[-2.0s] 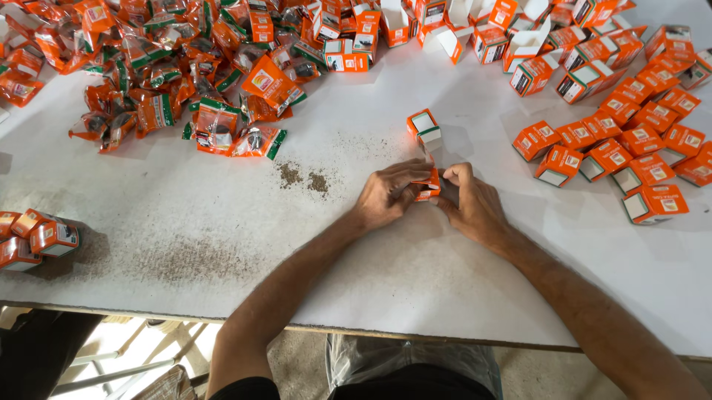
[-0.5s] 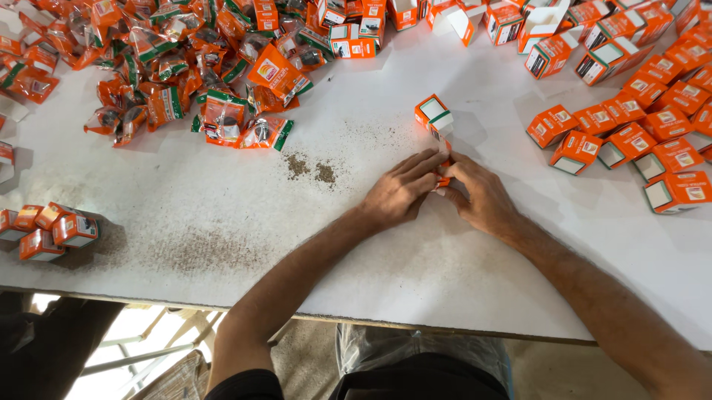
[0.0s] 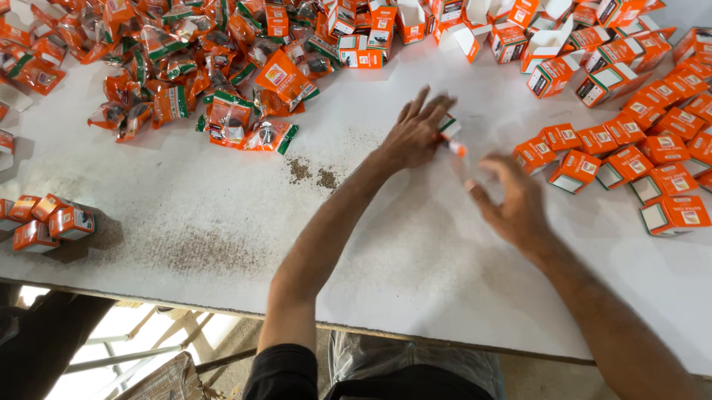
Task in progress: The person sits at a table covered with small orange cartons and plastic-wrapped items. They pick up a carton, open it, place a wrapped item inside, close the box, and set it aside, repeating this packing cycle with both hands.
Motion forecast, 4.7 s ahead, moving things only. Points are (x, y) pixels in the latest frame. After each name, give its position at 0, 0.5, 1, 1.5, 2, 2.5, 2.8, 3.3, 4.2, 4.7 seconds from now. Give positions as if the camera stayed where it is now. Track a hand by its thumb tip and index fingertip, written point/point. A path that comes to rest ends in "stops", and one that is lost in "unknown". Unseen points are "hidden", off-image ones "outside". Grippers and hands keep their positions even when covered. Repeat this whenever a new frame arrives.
small orange carton: (448, 129) (439, 176) (432, 178) (444, 184) (432, 172) (427, 177) (423, 179) (424, 184) (427, 187) (488, 157)
orange and green plastic packet: (270, 137) (270, 137) (381, 161) (443, 175) (441, 174) (431, 177) hidden hidden hidden hidden
left hand: (435, 138)/(451, 103) (306, 133)/(320, 91) (367, 176)/(373, 153) (432, 197)/(435, 159) (438, 172)/(438, 162) (427, 169)/(419, 166) (424, 174)/(426, 166) (425, 169)/(426, 169) (417, 201)/(426, 192) (406, 192)/(415, 169)
right hand: (469, 182)/(484, 158) (435, 190)/(454, 165) (441, 193)/(441, 158) (447, 197)/(440, 162) (434, 194)/(438, 162) (434, 199)/(445, 156) (430, 207)/(433, 167) (426, 199)/(432, 175) (424, 200)/(445, 171) (472, 167)/(499, 140)

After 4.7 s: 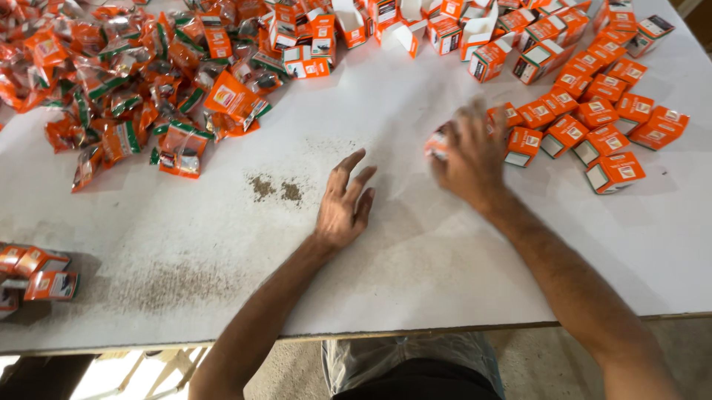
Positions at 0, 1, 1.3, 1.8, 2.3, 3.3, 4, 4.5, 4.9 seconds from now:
small orange carton: (441, 144) (524, 154) stops
small orange carton: (403, 36) (397, 29) (415, 107) (416, 144) (419, 135) (408, 165) (400, 175) (394, 176) (395, 177)
small orange carton: (307, 67) (307, 67) (307, 67) (307, 67) (340, 56) (359, 66) stops
small orange carton: (323, 38) (323, 38) (323, 38) (323, 38) (365, 47) (383, 48) stops
orange and green plastic packet: (181, 149) (181, 149) (181, 149) (181, 149) (297, 155) (406, 178) (401, 177) (395, 172) hidden
orange and green plastic packet: (235, 100) (235, 100) (235, 100) (235, 100) (342, 106) (381, 107) stops
orange and green plastic packet: hidden hidden hidden hidden (325, 125) (362, 127) stops
orange and green plastic packet: hidden hidden hidden hidden (290, 111) (324, 110) stops
bunch of orange plastic packets: hidden hidden hidden (127, 102) (254, 78) (273, 83) stops
left hand: (369, 191)/(373, 168) (421, 25)/(412, 30) (392, 116)/(387, 130) (132, 102)/(97, 107) (273, 88)/(255, 75) (393, 183)/(403, 163) (397, 171)/(378, 148) (390, 172)/(395, 168) (395, 175)/(396, 166)
right hand: (429, 157)/(448, 127) (400, 184)/(408, 146) (416, 150)/(441, 101) (408, 157)/(421, 118) (421, 152)/(429, 113) (407, 200)/(410, 168) (398, 204)/(403, 167) (405, 200)/(398, 168) (405, 197)/(403, 179)

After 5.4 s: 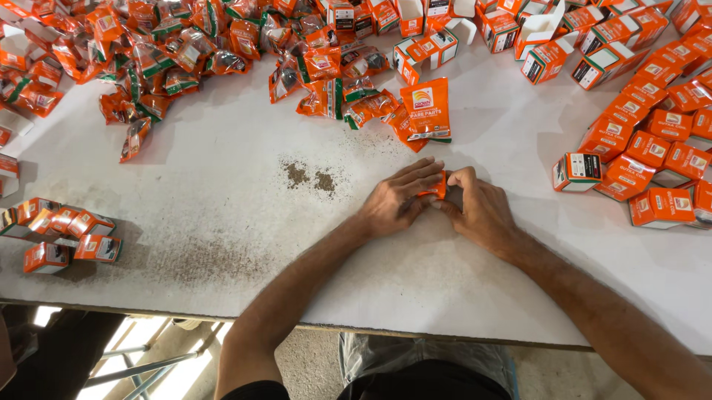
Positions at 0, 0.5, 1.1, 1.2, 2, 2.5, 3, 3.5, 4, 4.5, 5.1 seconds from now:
small orange carton: (434, 184) (437, 186) (488, 162) (498, 158) (578, 119) stops
small orange carton: (545, 60) (545, 60) (545, 60) (545, 50) (445, 173) (459, 190) (448, 182) (437, 180) (435, 182) (441, 187) (456, 162)
orange and green plastic packet: (426, 109) (426, 109) (426, 109) (426, 109) (385, 132) (445, 179) (448, 183) (438, 181) hidden hidden hidden
left hand: (432, 203)/(439, 179) (432, 207)/(432, 197) (422, 193)/(429, 175) (421, 190)/(429, 173) (390, 152)/(390, 129) (437, 200)/(441, 184) (440, 181)/(440, 172) (431, 167)/(437, 157) (438, 177)/(437, 168) (433, 195)/(434, 182) (432, 186)/(433, 161)
right hand: (432, 205)/(455, 180) (434, 204)/(450, 177) (539, 86)/(532, 50) (540, 78)/(529, 63) (441, 199)/(451, 164) (442, 209)/(447, 181) (438, 210)/(449, 182) (435, 206)/(443, 171) (434, 207)/(443, 180) (434, 206)/(462, 177) (459, 176)/(472, 145)

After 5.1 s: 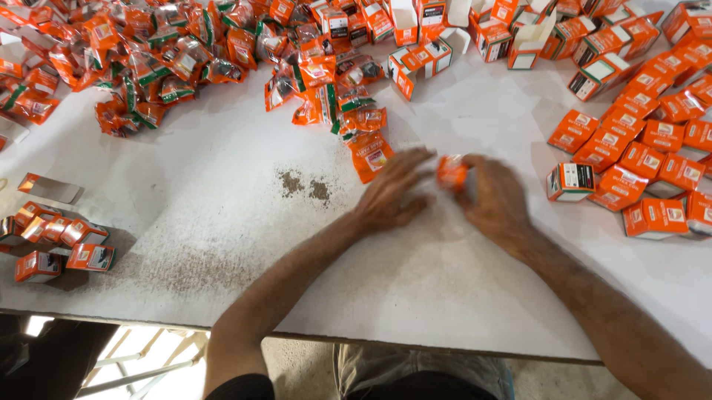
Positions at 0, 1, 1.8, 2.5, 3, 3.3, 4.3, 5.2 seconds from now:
small orange carton: (452, 172) (553, 95) stops
small orange carton: (402, 76) (435, 184) (446, 185) (441, 186) (430, 187) (430, 187) (435, 190) (542, 128)
orange and green plastic packet: (370, 157) (380, 166) (433, 199) (434, 181) (428, 178) (425, 184) hidden hidden
left hand: (428, 197)/(429, 171) (373, 154)/(396, 138) (431, 200)/(431, 185) (434, 180)/(416, 153) (431, 180)/(429, 167) (418, 177)/(424, 179) (428, 199)/(431, 187) (449, 68)/(432, 18)
right hand: (455, 186)/(467, 156) (434, 210)/(439, 168) (438, 215)/(440, 181) (434, 215)/(439, 183) (434, 213)/(440, 175) (435, 210)/(435, 176) (432, 208)/(454, 176) (447, 194)/(452, 152)

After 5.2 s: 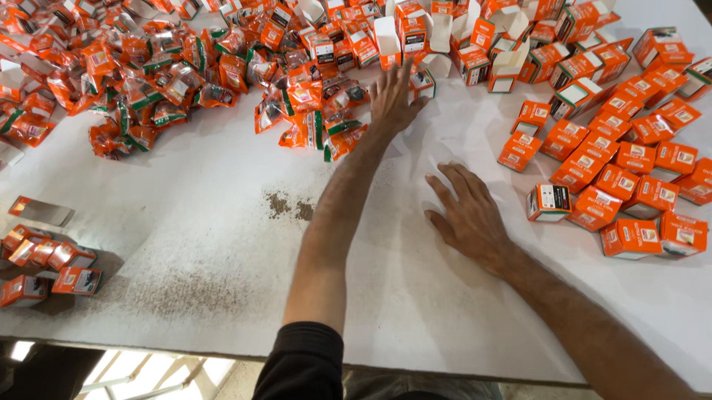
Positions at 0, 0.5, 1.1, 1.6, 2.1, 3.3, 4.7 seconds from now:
small orange carton: (419, 81) (441, 184) (422, 201) (422, 203) (427, 205) (419, 205) (462, 167)
orange and green plastic packet: (345, 141) (345, 141) (353, 158) (376, 183) (417, 214) (412, 210) hidden
left hand: (431, 92)/(412, 47) (405, 158)/(385, 127) (352, 176)/(348, 137) (394, 192)/(380, 178) (430, 228)/(423, 188) (409, 195)/(419, 193) (408, 200)/(410, 180)
right hand: (431, 215)/(434, 175) (436, 204)/(452, 167) (425, 222)/(429, 190) (421, 231)/(426, 199) (423, 229)/(426, 201) (422, 226)/(429, 203) (461, 182)/(468, 149)

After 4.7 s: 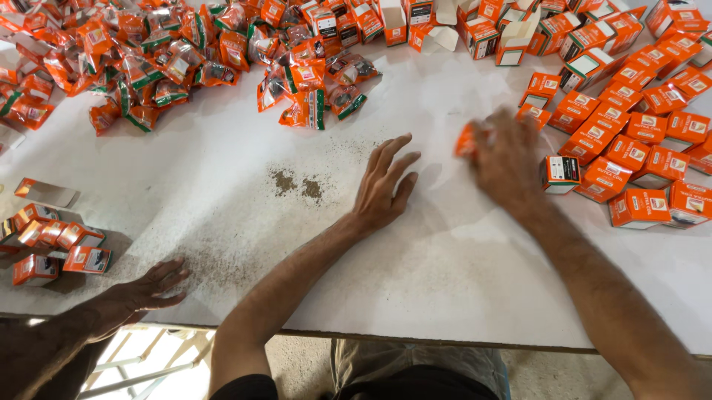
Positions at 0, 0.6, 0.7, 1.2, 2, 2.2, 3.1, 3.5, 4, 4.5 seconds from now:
small orange carton: (469, 141) (532, 126) stops
small orange carton: (433, 38) (426, 37) (416, 39) (456, 144) (425, 172) (438, 176) (419, 173) (417, 175) (425, 181) (427, 181)
orange and green plastic packet: (347, 102) (347, 102) (347, 102) (347, 102) (390, 154) (429, 171) (424, 174) (417, 176) hidden hidden
left hand: (414, 175)/(417, 154) (433, 26)/(409, 1) (434, 23)/(418, 33) (400, 108)/(385, 103) (404, 172)/(390, 161) (430, 187)/(421, 180) (418, 171)/(418, 158) (403, 176)/(420, 165) (420, 179)/(431, 162) (420, 191)/(419, 183)
right hand: (467, 157)/(475, 124) (442, 177)/(449, 139) (443, 176)/(451, 136) (446, 172)/(473, 128) (436, 191)/(430, 156) (434, 193)/(428, 156) (433, 195)/(437, 155) (434, 195)/(423, 165) (434, 196)/(439, 174) (431, 196)/(443, 174)

